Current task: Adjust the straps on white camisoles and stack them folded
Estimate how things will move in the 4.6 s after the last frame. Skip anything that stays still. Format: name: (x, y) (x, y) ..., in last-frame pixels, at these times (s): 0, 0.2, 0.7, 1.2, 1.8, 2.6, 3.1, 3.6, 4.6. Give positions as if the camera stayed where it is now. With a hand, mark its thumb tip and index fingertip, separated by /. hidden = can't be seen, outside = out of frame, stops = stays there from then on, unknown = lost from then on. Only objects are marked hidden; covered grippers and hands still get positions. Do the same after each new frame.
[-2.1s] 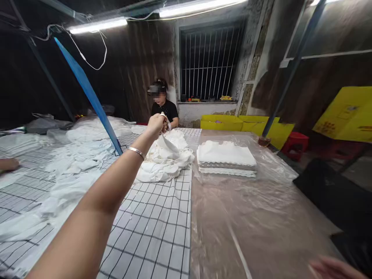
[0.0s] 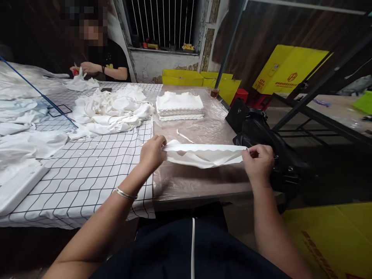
white camisole: (203, 155) (202, 146) (189, 117) (188, 163) (194, 177) (190, 174) (188, 175) (188, 175) (184, 175)
left hand: (161, 149)/(166, 146) (163, 141)/(161, 139) (152, 122)/(153, 122) (155, 178)/(159, 173) (163, 190)/(164, 180) (169, 153)/(165, 158) (178, 125)/(176, 126) (185, 137)/(187, 141) (181, 137)/(185, 135)
right hand: (247, 151)/(250, 156) (245, 138)/(250, 139) (231, 129)/(233, 127) (224, 172)/(220, 171) (230, 178)/(228, 169) (200, 185)/(197, 170) (200, 182)/(198, 170) (194, 128)/(181, 143) (176, 145)/(178, 149)

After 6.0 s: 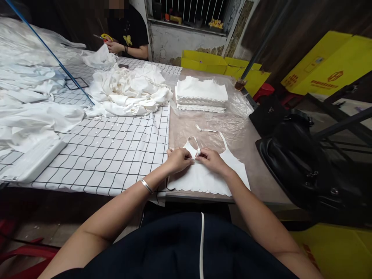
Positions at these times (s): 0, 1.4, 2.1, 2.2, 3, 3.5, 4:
left hand: (194, 161)/(190, 162) (198, 176)/(198, 173) (231, 133)/(226, 139) (235, 139)/(233, 144) (219, 168)/(215, 167) (220, 167)/(215, 168) (221, 166)/(217, 168)
right hand: (196, 158)/(199, 160) (215, 166)/(214, 156) (233, 153)/(230, 152) (232, 149)/(231, 145) (232, 156)/(231, 159) (221, 162)/(223, 165) (223, 163)/(226, 166)

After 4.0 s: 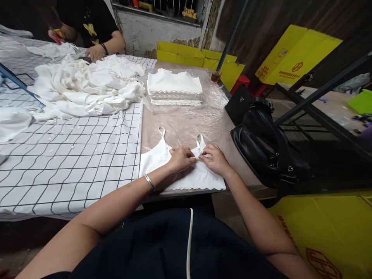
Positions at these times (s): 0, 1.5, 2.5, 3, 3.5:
white camisole: (185, 174) (185, 169) (192, 172) (182, 31) (178, 81)
left hand: (197, 160)/(194, 162) (147, 172)/(141, 177) (148, 164)/(139, 167) (133, 25)/(135, 16) (154, 87)/(153, 82)
right hand: (200, 156)/(202, 158) (215, 173)/(225, 176) (229, 156)/(231, 157) (214, 35)/(222, 31) (197, 88)/(202, 83)

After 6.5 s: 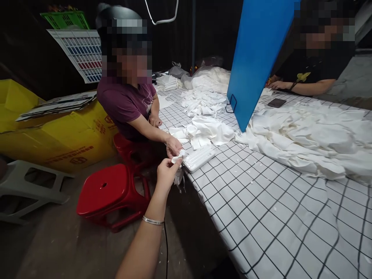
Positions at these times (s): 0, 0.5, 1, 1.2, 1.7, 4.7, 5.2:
white camisole: (178, 161) (171, 163) (162, 156) (205, 187) (263, 233) hidden hidden
left hand: (181, 160)/(175, 164) (167, 166)/(159, 170) (179, 120)/(160, 120) (274, 112)/(235, 107) (274, 246)/(283, 267) (219, 135)/(219, 129) (231, 130)/(235, 127)

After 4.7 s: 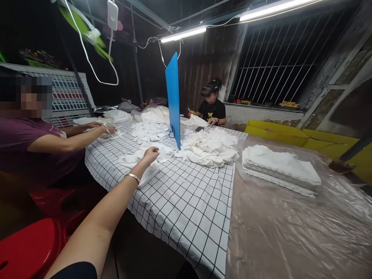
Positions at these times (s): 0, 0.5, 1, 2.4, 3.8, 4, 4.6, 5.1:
white camisole: hidden hidden (174, 137) (335, 211) outside outside (341, 182) (318, 205)
left hand: (159, 154)/(159, 150) (168, 150)/(170, 147) (183, 119)/(178, 121) (320, 179)/(303, 166) (338, 237)/(327, 228) (299, 199)/(296, 195) (268, 125)/(266, 122) (254, 205)/(251, 200)

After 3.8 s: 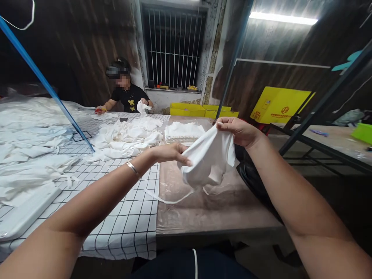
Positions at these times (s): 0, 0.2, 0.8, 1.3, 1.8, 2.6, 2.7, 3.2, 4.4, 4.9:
white camisole: (208, 157) (204, 143) (197, 131) (197, 149) (197, 197) (196, 195) (196, 196) (185, 222) (182, 223) (217, 231)
left hand: (192, 161)/(191, 160) (176, 150)/(175, 148) (156, 102)/(153, 99) (167, 169)/(166, 166) (165, 223)/(164, 224) (170, 197)/(169, 198) (174, 196)/(172, 200) (166, 211)/(177, 201) (186, 210)/(185, 213) (188, 254)/(189, 248)
right hand: (216, 125)/(220, 127) (236, 113)/(241, 115) (231, 117)/(239, 115) (236, 155)/(234, 156) (236, 213)/(236, 208) (198, 199)/(196, 201) (201, 198)/(201, 200) (209, 206)/(199, 211) (187, 194)/(182, 203) (244, 146)/(240, 170)

